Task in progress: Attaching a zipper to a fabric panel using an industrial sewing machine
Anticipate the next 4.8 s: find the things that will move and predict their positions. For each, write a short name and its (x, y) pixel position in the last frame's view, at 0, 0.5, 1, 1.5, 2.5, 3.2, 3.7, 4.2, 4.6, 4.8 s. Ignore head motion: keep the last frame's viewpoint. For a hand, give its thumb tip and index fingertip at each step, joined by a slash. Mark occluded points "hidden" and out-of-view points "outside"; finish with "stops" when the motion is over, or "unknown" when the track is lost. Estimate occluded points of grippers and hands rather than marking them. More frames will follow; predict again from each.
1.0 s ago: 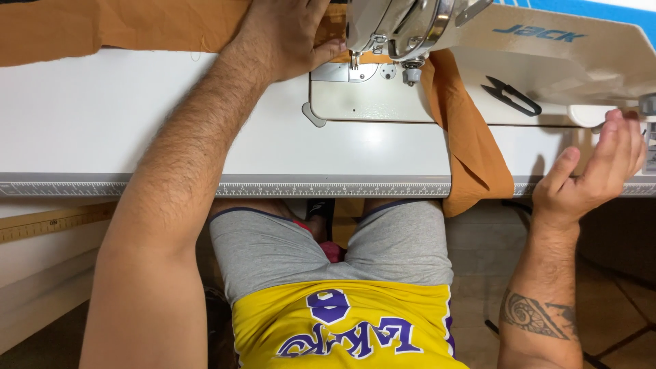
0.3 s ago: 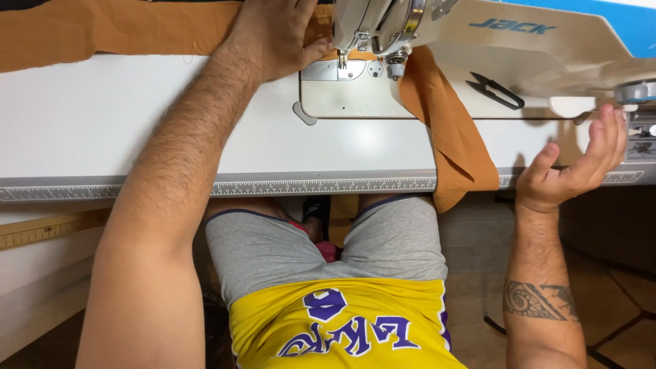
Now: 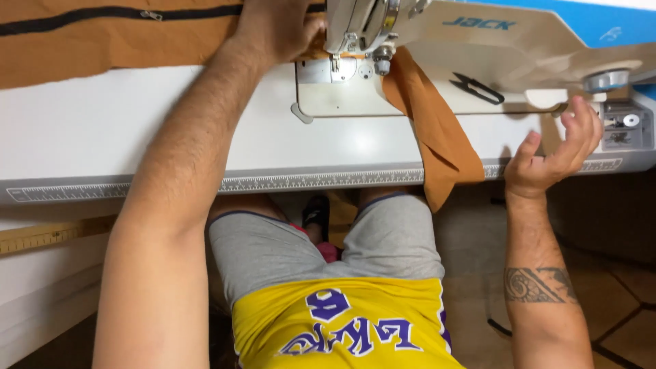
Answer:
orange fabric panel with black zipper: (210, 36) (286, 38) (226, 13) (213, 71) (213, 105) (200, 101) (179, 94) (199, 78) (197, 114) (186, 107)
black thread snips: (479, 88) (479, 88) (459, 83) (301, 179) (293, 143) (234, 144) (211, 137) (211, 147) (200, 97) (177, 66)
left hand: (327, 17)/(308, 26) outside (158, 8)/(130, 17) (159, 60)/(159, 51) (183, 103)/(174, 76) (149, 89)/(151, 83) (94, 44)/(102, 50) (137, 59)/(137, 27) (177, 85)/(179, 80) (155, 64)/(161, 61)
right hand: (541, 129)/(561, 111) (524, 128)/(533, 119) (460, 98)/(464, 73) (302, 161)/(294, 171) (299, 120)/(276, 138) (213, 144)/(222, 143) (190, 143)/(211, 135) (195, 151)/(201, 136) (177, 89)/(194, 100) (174, 54)/(182, 79)

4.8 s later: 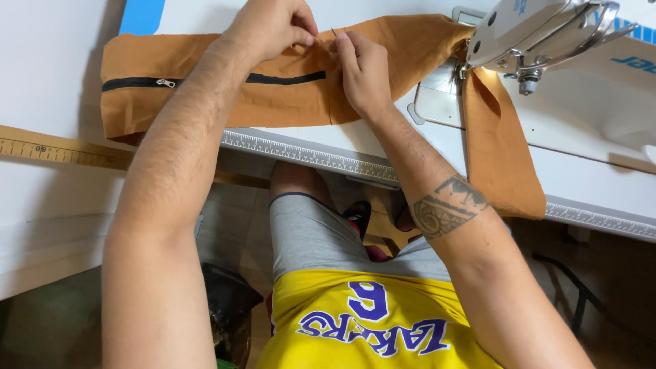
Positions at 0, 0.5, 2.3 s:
orange fabric panel with black zipper: (323, 82) (320, 84) (340, 64)
black thread snips: (339, 44) (342, 35) (368, 122)
left hand: (310, 39)/(315, 38) (305, 13)/(308, 19) outside
right hand: (343, 34)/(334, 57) (327, 28)/(339, 43) (354, 125)/(365, 114)

